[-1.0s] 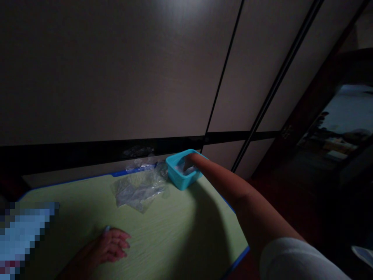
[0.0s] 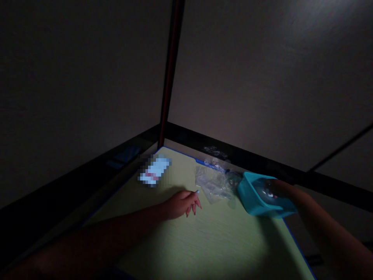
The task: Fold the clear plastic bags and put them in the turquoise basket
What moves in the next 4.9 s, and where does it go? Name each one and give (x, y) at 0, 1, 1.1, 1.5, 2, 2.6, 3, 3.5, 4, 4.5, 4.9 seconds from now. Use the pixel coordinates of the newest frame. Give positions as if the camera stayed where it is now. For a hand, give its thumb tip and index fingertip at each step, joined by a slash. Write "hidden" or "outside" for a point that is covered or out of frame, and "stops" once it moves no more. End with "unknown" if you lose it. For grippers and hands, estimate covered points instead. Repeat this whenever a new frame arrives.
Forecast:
clear plastic bag: (214, 184) (214, 184) (214, 184) (214, 184) (214, 184) (214, 182) (216, 185) (214, 192) (210, 207) (209, 218) (209, 224)
left hand: (201, 191)/(199, 208) (199, 191)/(195, 200) (199, 191)/(195, 199) (199, 191)/(194, 198) (199, 192)/(194, 200) (200, 192)/(194, 200) (200, 193)/(194, 200) (200, 189)/(197, 186) (200, 188)/(199, 193) (191, 182)/(192, 182) (197, 186)/(195, 187)
right hand: (264, 186)/(267, 191) (211, 205)/(214, 193) (211, 205)/(213, 194) (210, 205)/(213, 192) (211, 203)/(214, 189) (215, 202)/(214, 189) (211, 208)/(210, 191) (204, 222)/(200, 200) (202, 246)/(192, 228) (209, 230)/(221, 259) (206, 226)/(207, 207)

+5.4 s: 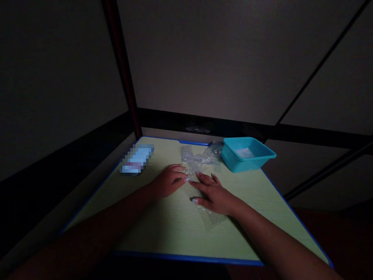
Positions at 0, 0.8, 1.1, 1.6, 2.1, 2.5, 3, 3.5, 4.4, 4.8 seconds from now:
clear plastic bag: (198, 194) (196, 200) (196, 203) (196, 208) (194, 209) (195, 206) (191, 201) (190, 196) (189, 199) (188, 200)
left hand: (186, 180)/(189, 180) (187, 182)/(190, 175) (185, 180)/(190, 170) (186, 180)/(190, 173) (178, 180)/(191, 180) (184, 177)/(184, 180) (179, 167)/(177, 176) (174, 163)/(173, 171) (186, 182)/(185, 184) (184, 183)/(184, 187)
right hand: (195, 202)/(190, 182) (194, 208)/(186, 187) (193, 213)/(183, 192) (193, 218)/(181, 198) (193, 216)/(182, 197) (196, 196)/(188, 188) (200, 181)/(198, 180) (204, 185)/(205, 185) (202, 183)/(201, 176) (197, 199)/(191, 187)

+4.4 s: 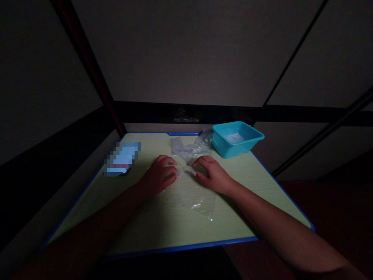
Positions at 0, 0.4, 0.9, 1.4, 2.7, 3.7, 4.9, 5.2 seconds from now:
clear plastic bag: (182, 191) (182, 192) (180, 198) (178, 207) (178, 203) (177, 206) (177, 203) (177, 202)
left hand: (177, 176)/(177, 178) (176, 176)/(177, 180) (177, 177)/(180, 178) (177, 179)/(181, 177) (173, 162)/(169, 165) (181, 176)/(180, 160) (172, 163)/(173, 159) (177, 175)/(173, 157)
right hand: (194, 174)/(192, 167) (190, 191)/(183, 180) (192, 205)/(181, 175) (197, 218)/(179, 193) (193, 174)/(196, 177) (191, 177)/(191, 182) (198, 175)/(193, 172) (201, 171)/(196, 169)

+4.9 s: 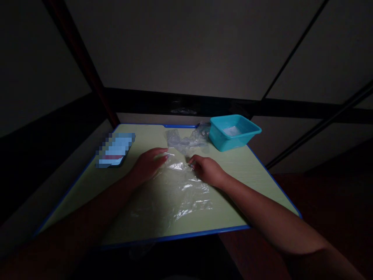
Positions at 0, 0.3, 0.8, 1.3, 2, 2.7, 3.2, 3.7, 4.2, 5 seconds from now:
left hand: (168, 155)/(169, 151) (173, 167)/(169, 149) (182, 200)/(191, 170) (179, 189)/(184, 163) (176, 178)/(176, 156) (173, 200)/(175, 160) (176, 187)/(177, 155) (174, 170)/(177, 171) (176, 183)/(177, 176) (172, 202)/(182, 169)
right hand: (194, 167)/(189, 164) (196, 164)/(192, 161) (197, 160)/(193, 159) (191, 161)/(191, 153) (191, 209)/(177, 169) (193, 207)/(179, 167) (193, 197)/(186, 158) (190, 172)/(186, 171) (186, 189)/(182, 172) (190, 203)/(181, 165)

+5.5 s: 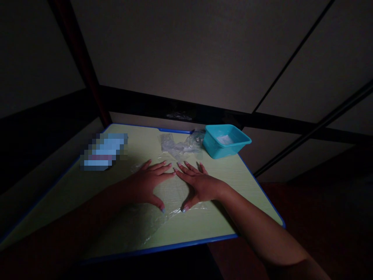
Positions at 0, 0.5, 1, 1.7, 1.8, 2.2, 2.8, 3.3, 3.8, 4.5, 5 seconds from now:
clear plastic bag: (166, 200) (163, 197) (164, 196) (164, 189) (165, 186) (165, 187) (166, 182) (167, 183) (168, 184) (167, 182) (167, 180)
left hand: (164, 207)/(175, 173) (165, 165)/(168, 161) (165, 165)/(167, 161) (166, 165)/(167, 170) (168, 168)/(167, 173) (169, 192)/(163, 189) (163, 195)/(182, 171) (171, 195)/(183, 169) (176, 213)/(184, 170) (176, 218)/(186, 170) (167, 188)/(184, 170)
right hand: (183, 212)/(174, 170) (175, 212)/(164, 199) (174, 243)/(154, 235) (176, 237)/(152, 208) (175, 233)/(154, 204) (174, 217)/(162, 198) (173, 198)/(163, 186) (175, 194)/(162, 186) (172, 204)/(161, 185) (167, 202)/(165, 178) (171, 192)/(168, 178)

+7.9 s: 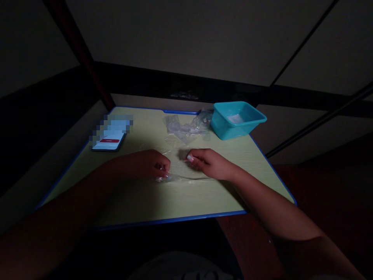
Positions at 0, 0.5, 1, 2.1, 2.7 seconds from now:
left hand: (168, 177)/(161, 179) (166, 167)/(161, 169) (168, 166)/(163, 166) (174, 165)/(165, 160) (175, 178)/(177, 153)
right hand: (188, 159)/(189, 166) (189, 178)/(195, 176) (192, 173)/(197, 172) (188, 160)/(198, 164) (186, 169)/(204, 181)

